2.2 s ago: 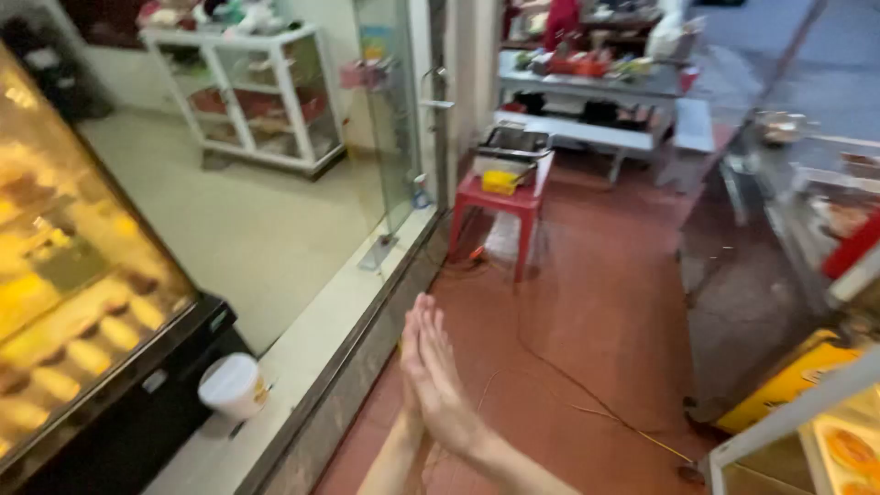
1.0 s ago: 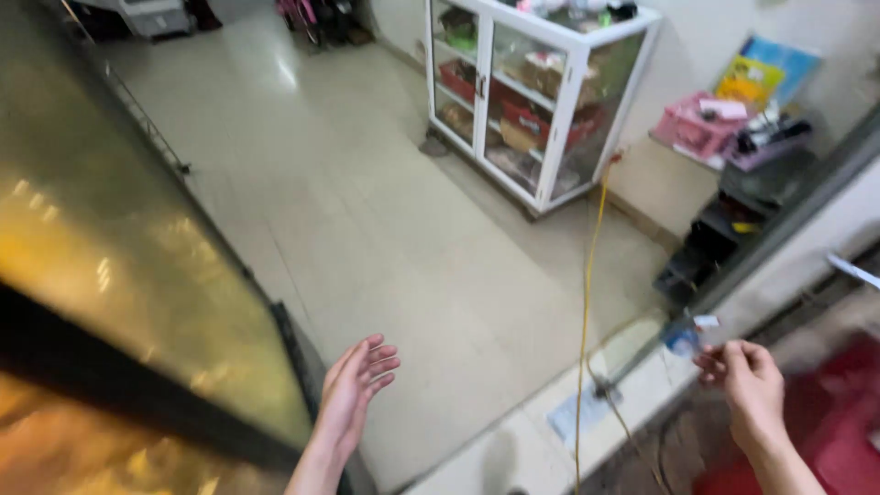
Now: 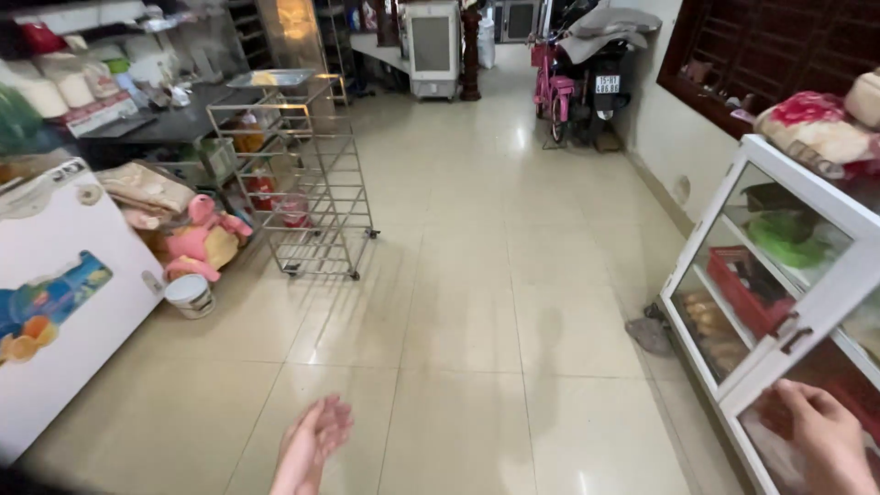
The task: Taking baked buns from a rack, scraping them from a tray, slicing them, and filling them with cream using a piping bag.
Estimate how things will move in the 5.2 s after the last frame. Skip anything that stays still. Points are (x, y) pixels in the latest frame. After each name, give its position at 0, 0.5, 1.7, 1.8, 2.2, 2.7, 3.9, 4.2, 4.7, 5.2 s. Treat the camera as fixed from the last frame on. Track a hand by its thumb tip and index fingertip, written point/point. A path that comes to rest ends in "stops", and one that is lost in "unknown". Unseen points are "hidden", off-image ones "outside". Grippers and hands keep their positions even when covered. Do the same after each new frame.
left hand: (320, 404)/(338, 398) (382, 197)/(391, 198) (388, 80)/(391, 85) (374, 91)/(377, 96) (361, 68)/(363, 71) (342, 57)/(344, 60) (271, 7)/(271, 9) outside/(245, 1) outside/(224, 1) outside
right hand: (790, 389)/(780, 391) (655, 204)/(657, 208) (496, 65)/(496, 72) (478, 59)/(477, 65) (452, 48)/(452, 54) (420, 38)/(420, 43) (311, 11)/(309, 14) (298, 10)/(295, 13) (292, 19)/(289, 21) (297, 13)/(294, 15)

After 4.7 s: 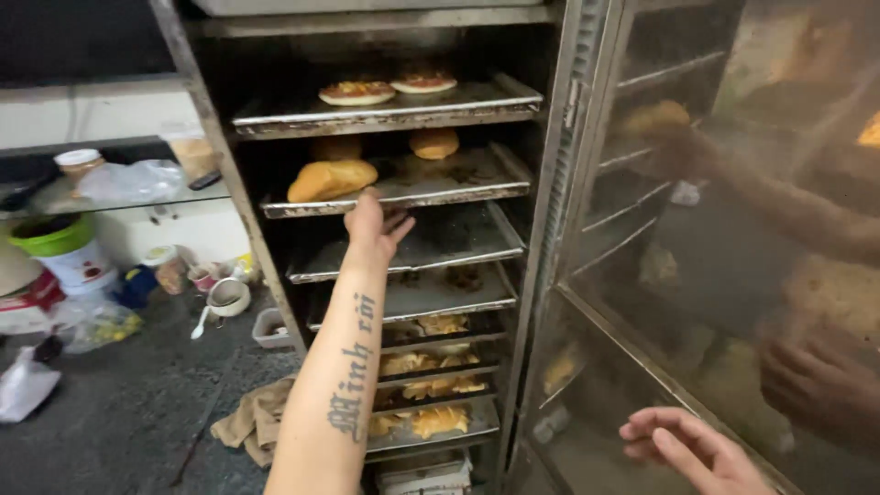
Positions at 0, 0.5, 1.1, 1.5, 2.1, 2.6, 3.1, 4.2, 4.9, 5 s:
stained metal baking tray: (399, 179) (419, 243) outside outside outside outside outside outside stops
oblong bread roll: (331, 179) (325, 283) outside hidden hidden outside outside outside outside outside
round sesame bun: (435, 143) (493, 208) outside outside outside outside outside outside stops
round sesame bun: (335, 147) (337, 220) outside outside outside outside outside outside stops
round sesame bun: hidden (331, 161) (287, 294) outside outside outside outside outside stops
round sesame bun: hidden (452, 148) (490, 267) outside outside outside outside outside stops
left hand: (373, 190)/(384, 191) (392, 301)/(385, 287) outside unknown
right hand: (665, 438)/(636, 423) (716, 484)/(677, 466) (727, 433)/(624, 426) outside outside outside outside outside outside outside

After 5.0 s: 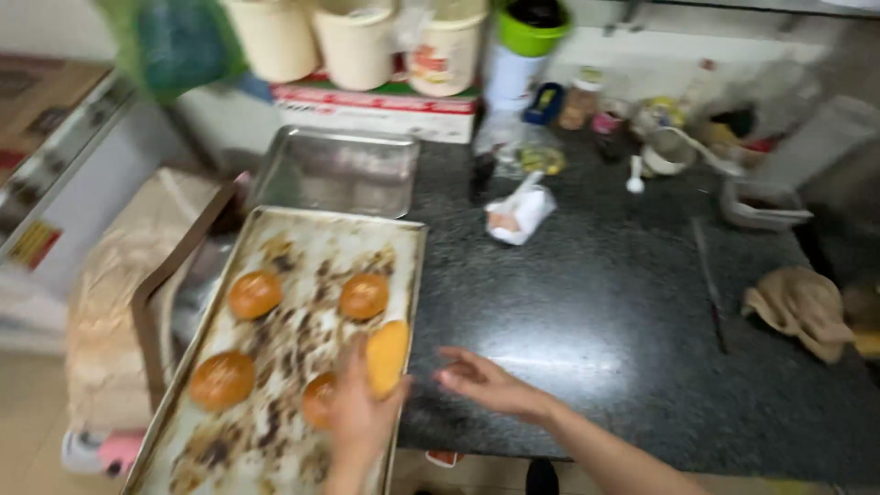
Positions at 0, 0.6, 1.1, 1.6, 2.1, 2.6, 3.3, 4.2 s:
oblong bread roll: (386, 357) (658, 270) (601, 194) (590, 184) stops
left hand: (408, 386)/(362, 345) (516, 315)/(493, 291) (509, 339)/(489, 317) (517, 328)/(496, 307) (538, 318)/(510, 297) (536, 347)/(511, 322) (542, 344)/(508, 321) outside
right hand: (452, 377)/(444, 353) (662, 255)/(651, 274) (594, 202)/(609, 192) (592, 203)/(618, 192) (600, 281)/(600, 264) (608, 271)/(607, 260) (551, 354)/(542, 322) (542, 413)/(544, 359)

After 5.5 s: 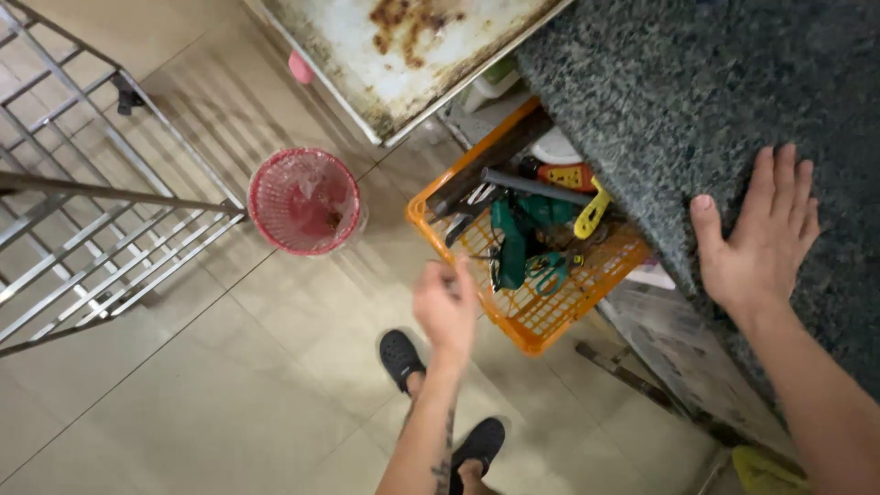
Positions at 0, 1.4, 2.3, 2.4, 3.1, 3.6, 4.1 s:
yellow-handled scraper: (594, 210) (420, 301) (379, 272) (303, 305) (403, 11) outside outside
left hand: (462, 262)/(456, 283) (453, 297)/(468, 293) (386, 276)/(387, 261) (319, 303)/(318, 283) (367, 100)/(340, 17) (397, 6)/outside outside
right hand: (703, 199)/(769, 155) (706, 203)/(777, 158) (698, 205)/(781, 154) (695, 207)/(784, 156) (652, 80)/(681, 29) outside outside

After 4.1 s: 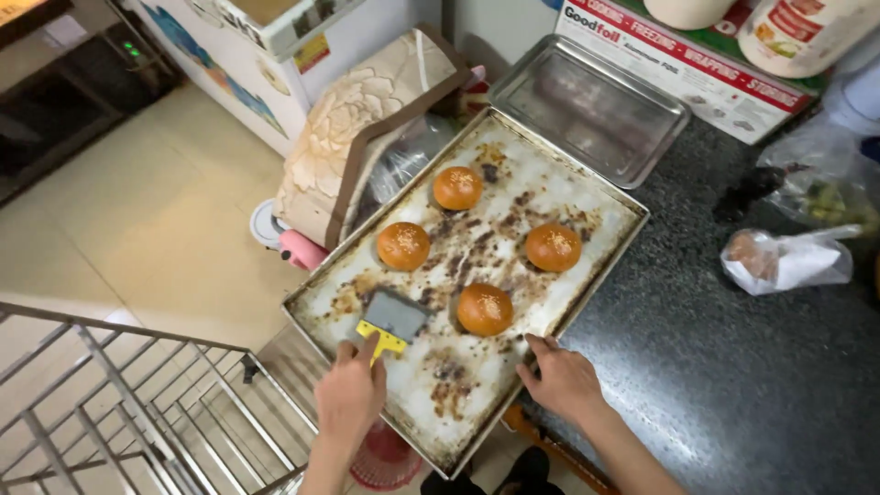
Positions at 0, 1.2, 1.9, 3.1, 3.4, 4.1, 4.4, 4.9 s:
yellow-handled scraper: (385, 330) (484, 307) (504, 297) (559, 252) (748, 359) outside stops
long serrated bread knife: hidden hidden hidden hidden outside outside outside (829, 330)
left hand: (377, 366)/(374, 334) (470, 343)/(471, 311) (488, 328)/(488, 301) (554, 302)/(541, 258) (666, 387)/(677, 342) (648, 381)/(650, 347) (686, 387)/(683, 353) (697, 424)/(694, 384)
right hand: (525, 368)/(533, 336) (539, 335)/(546, 317) (585, 283)/(589, 270) (556, 304)/(543, 292) (722, 381)/(705, 381) outside outside (817, 410)/(795, 394)

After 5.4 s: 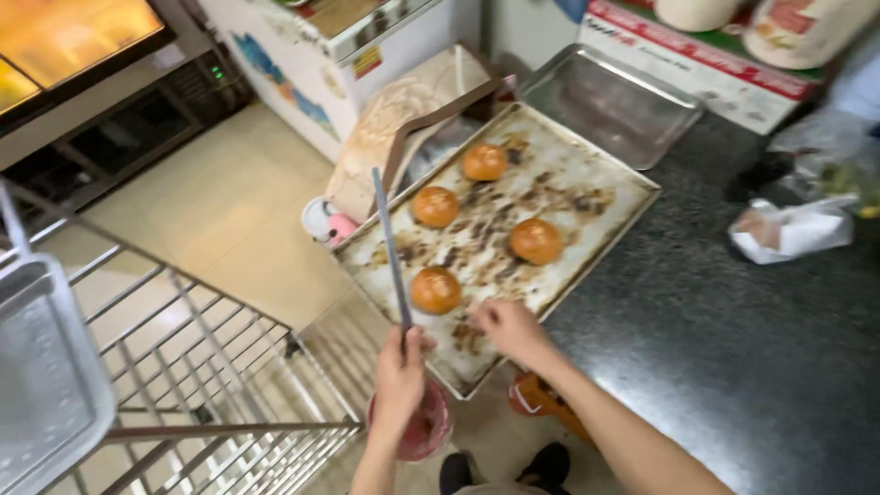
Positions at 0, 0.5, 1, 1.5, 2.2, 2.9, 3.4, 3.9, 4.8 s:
round sesame bun: (435, 290) (440, 288) (687, 394) (693, 408) (694, 410) (695, 412) (701, 412) (704, 411) (698, 415)
long serrated bread knife: (393, 261) (362, 335) (531, 372) (640, 404) (668, 398) (666, 417) (667, 436) (674, 440) (685, 461)
left hand: (415, 333)/(423, 333) (349, 403)/(354, 391) (491, 428)/(494, 429) (615, 473)/(624, 491) (647, 466)/(654, 486) (649, 490)/outside outside outside outside
right hand: (477, 312)/(480, 327) (440, 313)/(438, 263) (671, 412)/(704, 375) (678, 426)/(705, 387) (678, 423)/(692, 387) (676, 419)/(693, 389) (684, 416)/(702, 389) stops

